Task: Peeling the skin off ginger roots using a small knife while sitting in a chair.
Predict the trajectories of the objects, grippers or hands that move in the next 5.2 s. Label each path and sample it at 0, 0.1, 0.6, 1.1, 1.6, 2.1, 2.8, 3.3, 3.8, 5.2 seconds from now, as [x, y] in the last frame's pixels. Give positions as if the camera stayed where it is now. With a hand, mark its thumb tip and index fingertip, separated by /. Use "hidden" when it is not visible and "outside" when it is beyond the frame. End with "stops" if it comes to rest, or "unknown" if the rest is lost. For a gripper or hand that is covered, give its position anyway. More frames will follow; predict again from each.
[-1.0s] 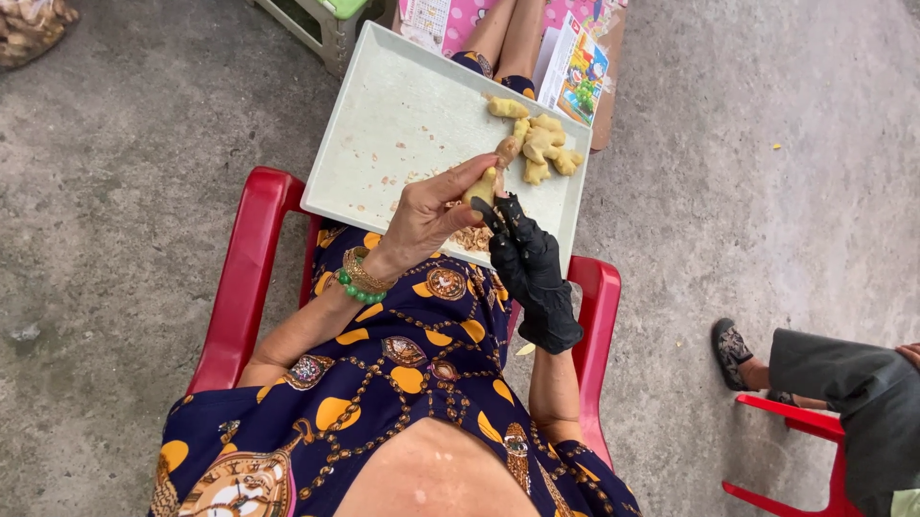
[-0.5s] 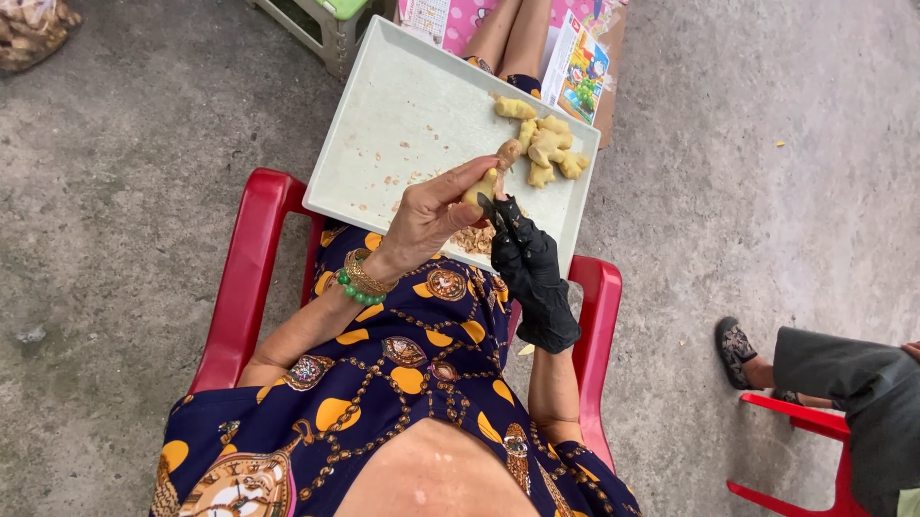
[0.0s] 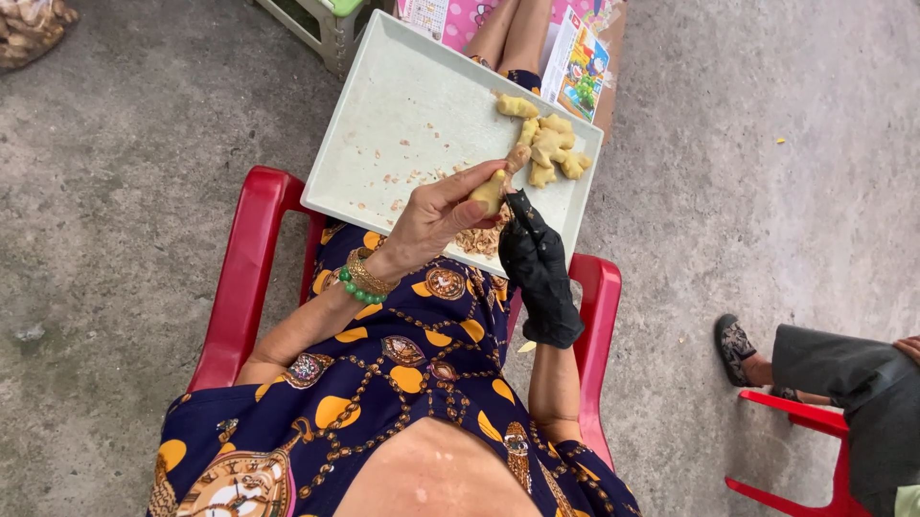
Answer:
partly peeled ginger root: [497, 182] [496, 180] [492, 173] [490, 180] [489, 164] [487, 162] [493, 174] [495, 167] [491, 169] [504, 189]
small knife with yellow handle: [515, 218] [502, 223] [498, 212] [522, 210] [498, 215] [494, 210] [502, 204] [497, 209] [509, 205] [505, 220]
left hand: [486, 207]/[503, 165] [486, 208]/[501, 165] [481, 210]/[493, 164] [467, 195]/[488, 150] [468, 196]/[478, 141] [465, 195]/[480, 140] [470, 194]/[488, 149] [474, 189]/[492, 145] [469, 184]/[489, 144] [479, 200]/[507, 169]
right hand: [505, 244]/[511, 208] [516, 247]/[506, 205] [484, 227]/[501, 198] [513, 223]/[525, 194] [496, 236]/[495, 207] [479, 231]/[500, 197] [498, 220]/[510, 186] [491, 218]/[506, 182] [513, 223]/[518, 189] [511, 234]/[515, 195]

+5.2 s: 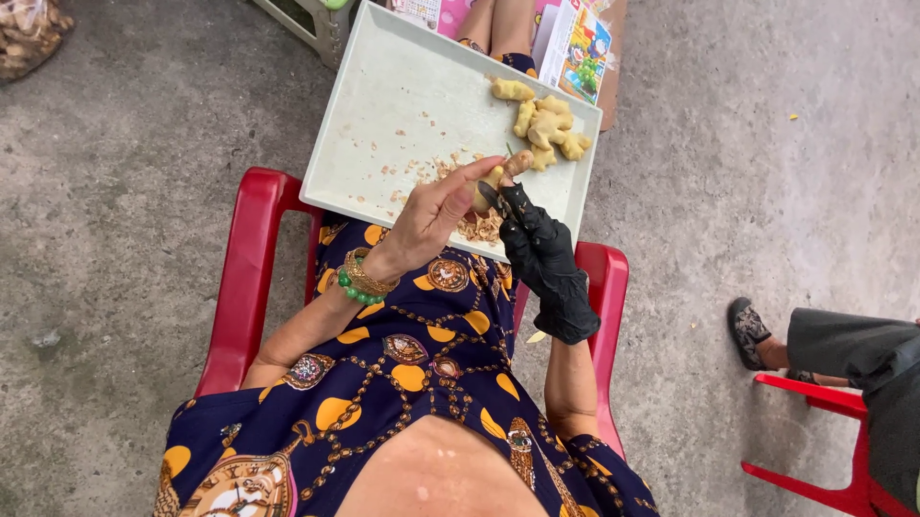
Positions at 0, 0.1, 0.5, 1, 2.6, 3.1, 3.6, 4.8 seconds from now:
partly peeled ginger root: [496, 178] [491, 184] [486, 182] [489, 183] [484, 170] [485, 170] [484, 166] [450, 145]
small knife with yellow handle: [500, 210] [503, 210] [496, 211] [495, 207] [492, 201] [493, 195] [491, 201] [523, 244]
left hand: [470, 190]/[499, 157] [485, 216]/[498, 160] [488, 216]/[495, 160] [486, 215]/[492, 162] [478, 205]/[483, 153] [478, 204]/[484, 153] [475, 195]/[479, 144] [454, 164]/[458, 135]
right hand: [507, 225]/[510, 184] [502, 227]/[502, 197] [486, 233]/[496, 202] [485, 219]/[496, 183] [481, 209]/[500, 181] [489, 206]/[506, 168] [479, 216]/[494, 186] [544, 179]/[552, 172]

